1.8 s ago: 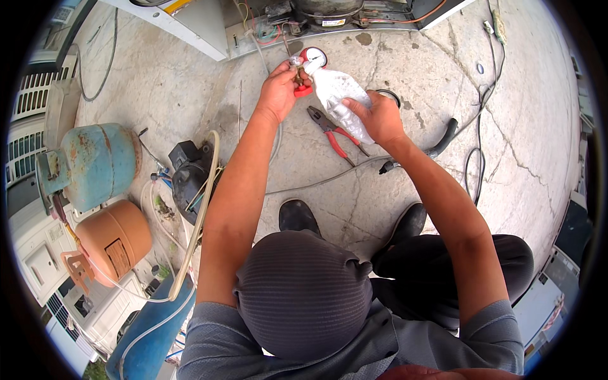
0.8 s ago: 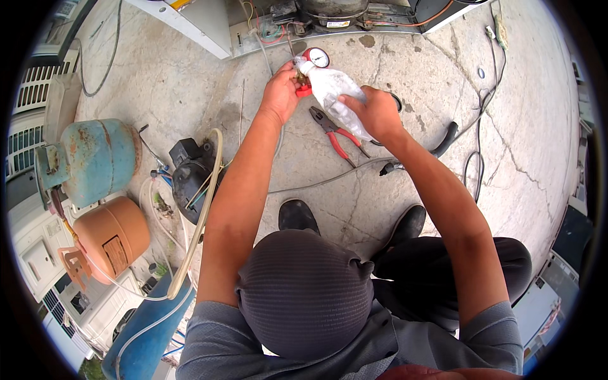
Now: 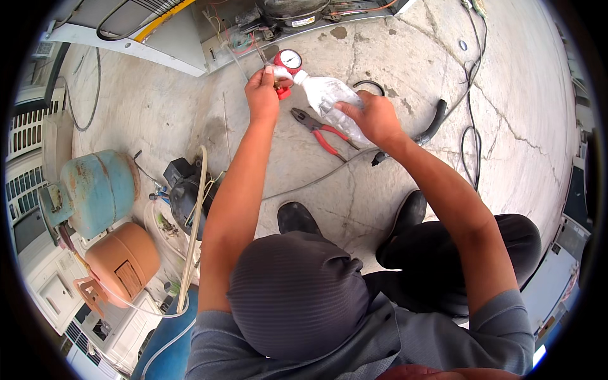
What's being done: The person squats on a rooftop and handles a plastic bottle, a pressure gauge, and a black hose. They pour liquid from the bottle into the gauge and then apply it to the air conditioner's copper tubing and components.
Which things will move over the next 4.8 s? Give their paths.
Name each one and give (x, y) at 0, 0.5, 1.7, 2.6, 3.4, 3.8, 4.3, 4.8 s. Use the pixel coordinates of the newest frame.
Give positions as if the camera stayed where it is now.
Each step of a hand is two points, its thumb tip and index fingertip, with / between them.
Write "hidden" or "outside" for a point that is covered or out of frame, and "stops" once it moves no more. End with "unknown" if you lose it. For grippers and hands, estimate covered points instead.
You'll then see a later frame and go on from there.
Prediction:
clear plastic bottle with white foam: (333, 106) (332, 110) (321, 100) (322, 100) (364, 50) (370, 71) (355, 82) (350, 84)
left hand: (269, 67)/(279, 69) (249, 70)/(270, 71) (270, 88)/(275, 80) (278, 86)/(285, 77) (275, 85)/(277, 78) (283, 78)/(283, 76) (272, 82)/(284, 75) (264, 77)/(283, 71)
right hand: (339, 106)/(360, 106) (338, 112)/(353, 106) (325, 102)/(348, 100) (327, 99)/(347, 98) (374, 54)/(376, 58) (375, 74)/(377, 78) (360, 82)/(362, 87) (354, 86)/(357, 91)

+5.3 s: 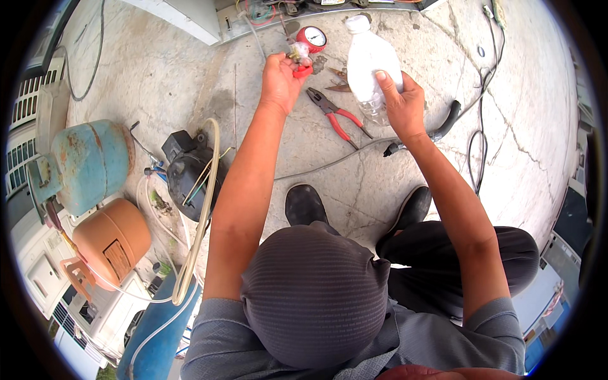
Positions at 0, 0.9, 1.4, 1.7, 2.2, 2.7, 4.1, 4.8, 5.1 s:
clear plastic bottle with white foam: (372, 69) (374, 71) (374, 71) (375, 71) (373, 71) (373, 64) (324, 40) (551, 85) (565, 96)
left hand: (282, 53)/(301, 49) (282, 52)/(302, 49) (280, 51)/(302, 47) (275, 47)/(303, 48) (274, 47)/(302, 48) (277, 49)/(298, 57) (282, 5)/(290, 7) outside/(293, 4) (277, 7)/(286, 11)
right hand: (377, 73)/(379, 80) (379, 74)/(380, 79) (380, 75)/(380, 79) (379, 76)/(379, 80) (378, 75)/(378, 81) (375, 76)/(376, 79) (337, 43)/(350, 49) (558, 96)/(546, 83) (578, 101)/(566, 88)

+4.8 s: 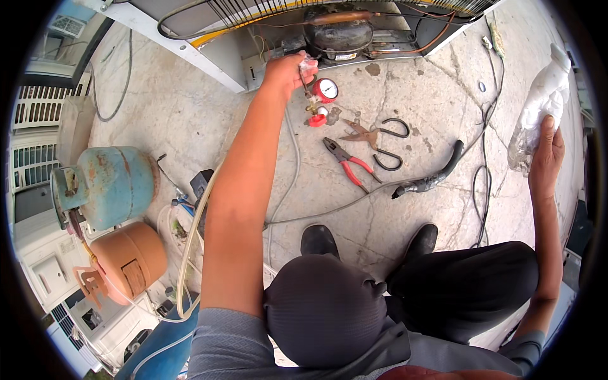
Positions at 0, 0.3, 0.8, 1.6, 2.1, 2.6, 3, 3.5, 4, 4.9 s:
clear plastic bottle with white foam: (541, 109) (554, 115) (553, 114) (546, 101) (551, 98) (556, 115) (546, 113) (535, 110) (536, 110) (540, 118)
left hand: (302, 53)/(308, 57) (294, 60)/(302, 64) (292, 60)/(300, 63) (268, 69)/(270, 72) (425, 121)/(418, 121) (409, 130)/(405, 130) (404, 117)/(404, 115) (394, 119)/(394, 118) (393, 113)/(384, 117) (390, 112)/(380, 115)
right hand: (547, 119)/(536, 107) (566, 117)/(556, 106) (562, 116)/(554, 105) (554, 107)/(539, 98) (556, 99)/(537, 93) (569, 114)/(553, 101) (555, 107)/(538, 99) (545, 103)/(527, 93) (546, 104)/(526, 95) (552, 108)/(529, 100)

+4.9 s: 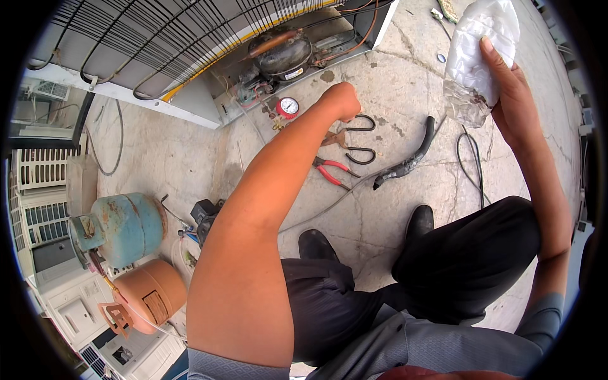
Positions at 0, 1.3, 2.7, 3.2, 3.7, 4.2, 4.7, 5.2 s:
clear plastic bottle with white foam: (481, 59) (450, 56) (428, 63) (428, 64) (431, 64) (434, 63) (438, 61) (445, 63)
left hand: (355, 109)/(346, 115) (265, 45)/(299, 27) (263, 45)/(301, 29) (263, 44)/(301, 28) (264, 43)/(303, 23) (278, 36)/(317, 17) (282, 33)/(321, 16) (303, 24)/(341, 10)
right hand: (486, 42)/(465, 48) (449, 49)/(435, 66) (426, 56)/(417, 75) (428, 54)/(418, 75) (431, 54)/(420, 76) (433, 53)/(421, 75) (439, 50)/(424, 70) (446, 50)/(431, 69)

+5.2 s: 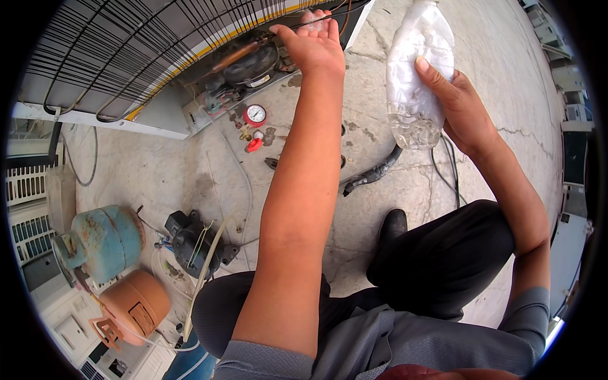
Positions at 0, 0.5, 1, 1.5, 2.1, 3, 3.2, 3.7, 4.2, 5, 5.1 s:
clear plastic bottle with white foam: (419, 74) (424, 74) (437, 70) (453, 72) (449, 59) (518, 68) (483, 79) (467, 72) (463, 67) (448, 81) (439, 81)
left hand: (269, 30)/(311, 13) (276, 27)/(317, 10) (338, 23)/(342, 19) (335, 14)/(340, 15) (335, 15)/(341, 20) (343, 24)/(327, 13) (357, 20)/(341, 6) (365, 8)/(358, 3) (353, 5)/(349, 2) stops
right hand: (421, 61)/(404, 79) (425, 60)/(407, 76) (442, 56)/(424, 66) (466, 51)/(436, 61) (458, 45)/(435, 52) (520, 63)/(513, 60) (505, 72)/(500, 73) (469, 68)/(464, 74) (467, 65)/(458, 70) (446, 77)/(439, 88) (437, 74)/(432, 88)

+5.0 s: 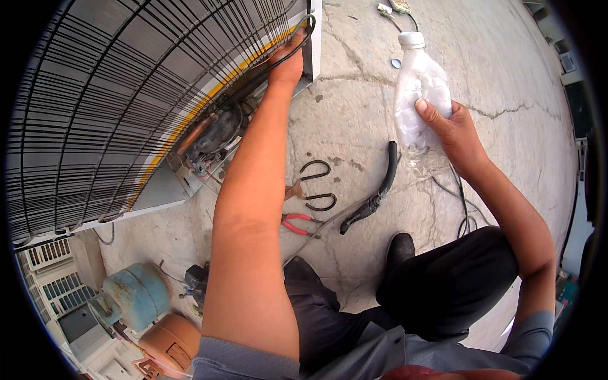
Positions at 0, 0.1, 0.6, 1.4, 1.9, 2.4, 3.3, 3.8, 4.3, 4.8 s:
clear plastic bottle with white foam: (422, 103) (412, 104) (359, 84) (349, 68) (347, 64) (344, 70) (352, 65) (351, 68) (349, 67) (356, 77)
left hand: (301, 31)/(301, 28) (302, 30)/(302, 28) (304, 32)/(304, 31) (307, 43)/(300, 37) (316, 53)/(306, 38) (301, 27)/(313, 29) (312, 28)/(311, 24) (301, 35)/(301, 29) (308, 36)/(304, 28) (293, 51)/(292, 48)
right hand: (417, 103)/(414, 111) (407, 99)/(407, 111) (360, 76)/(372, 89) (350, 63)/(367, 77) (350, 58)/(369, 77) (346, 58)/(368, 72) (358, 63)/(376, 79) (357, 67)/(375, 85) (351, 68)/(367, 81) (353, 80)/(367, 87)

